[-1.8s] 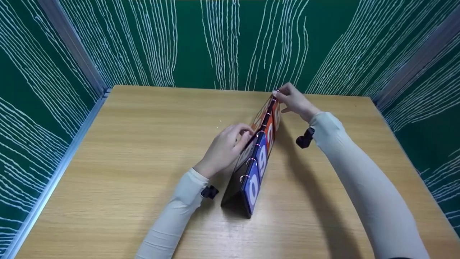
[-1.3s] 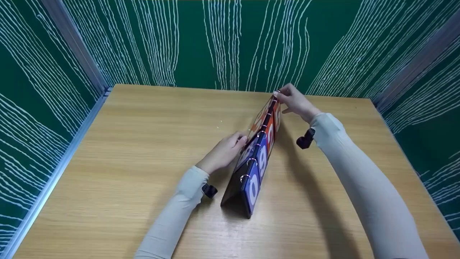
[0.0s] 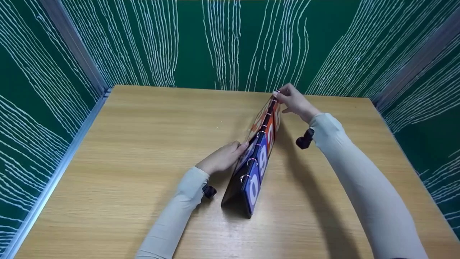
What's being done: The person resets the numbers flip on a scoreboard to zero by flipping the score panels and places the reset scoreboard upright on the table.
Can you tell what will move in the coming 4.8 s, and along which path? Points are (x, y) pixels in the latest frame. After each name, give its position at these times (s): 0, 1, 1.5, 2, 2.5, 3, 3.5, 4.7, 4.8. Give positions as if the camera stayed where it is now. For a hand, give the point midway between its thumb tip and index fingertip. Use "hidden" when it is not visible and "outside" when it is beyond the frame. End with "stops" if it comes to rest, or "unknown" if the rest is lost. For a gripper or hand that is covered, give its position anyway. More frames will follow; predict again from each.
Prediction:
blue number card: (247, 153) (247, 151) (244, 151) (244, 150) (240, 144) (235, 139) (236, 132) (249, 119) (250, 119)
left hand: (254, 147) (253, 143) (252, 145) (249, 142) (237, 137) (225, 125) (224, 116) (246, 112) (249, 114)

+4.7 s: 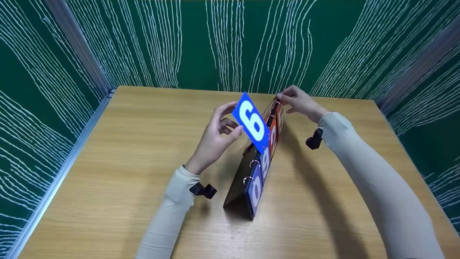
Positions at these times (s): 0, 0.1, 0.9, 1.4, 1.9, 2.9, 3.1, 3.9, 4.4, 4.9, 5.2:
blue number card: (252, 122) (253, 121) (265, 120) (285, 125) (296, 142) (297, 153) (297, 154) (294, 156) (291, 159) (297, 154) (294, 155)
left hand: (249, 115) (252, 116) (274, 131) (281, 144) (284, 153) (284, 157) (284, 158) (285, 156) (283, 157) (289, 152) (291, 148)

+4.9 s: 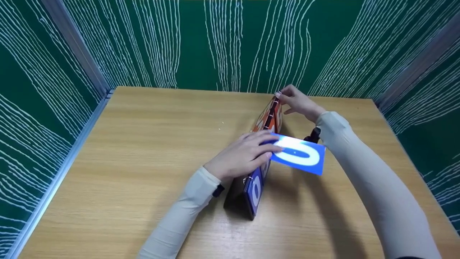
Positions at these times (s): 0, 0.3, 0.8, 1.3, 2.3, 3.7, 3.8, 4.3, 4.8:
blue number card: (296, 153) (294, 155) (265, 159) stops
left hand: (288, 152) (290, 148) (289, 147) (288, 135) (264, 127) (261, 126) (261, 127) (260, 128) (254, 125)

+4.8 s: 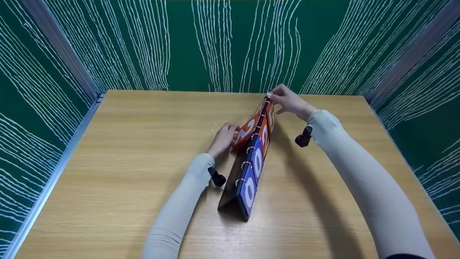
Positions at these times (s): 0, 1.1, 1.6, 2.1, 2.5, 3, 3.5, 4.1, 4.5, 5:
red number card (2/4): (246, 132) (244, 128) (244, 127) (243, 125) (239, 121) (239, 121) (238, 120) (238, 120) (236, 118) (237, 116)
left hand: (247, 125) (242, 122) (240, 121) (238, 118) (228, 111) (227, 110) (225, 109) (223, 108) (222, 108) (223, 104)
right hand: (278, 94) (278, 93) (278, 93) (280, 92) (279, 92) (280, 93) (285, 107) (251, 176) (241, 187) (242, 189)

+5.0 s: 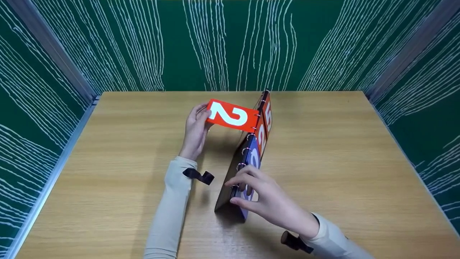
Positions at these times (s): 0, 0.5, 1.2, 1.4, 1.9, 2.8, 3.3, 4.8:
red number card (2/4): (232, 116) (233, 111) (247, 103) (253, 101) (268, 106) (284, 134) (262, 137) (262, 137)
left hand: (218, 105) (222, 100) (255, 101) (261, 104) (271, 113) (274, 128) (270, 119) (256, 129)

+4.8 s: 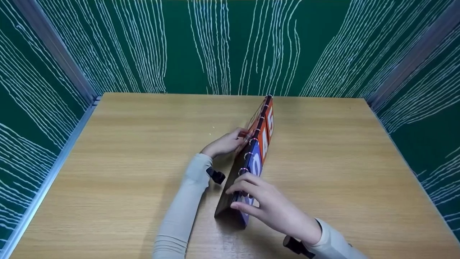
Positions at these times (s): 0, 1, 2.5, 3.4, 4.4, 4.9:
red number card (4): (251, 133) (250, 134) (247, 135) (244, 135) (240, 125) (238, 121)
left hand: (257, 134) (252, 143) (250, 143) (241, 143) (236, 135) (230, 121)

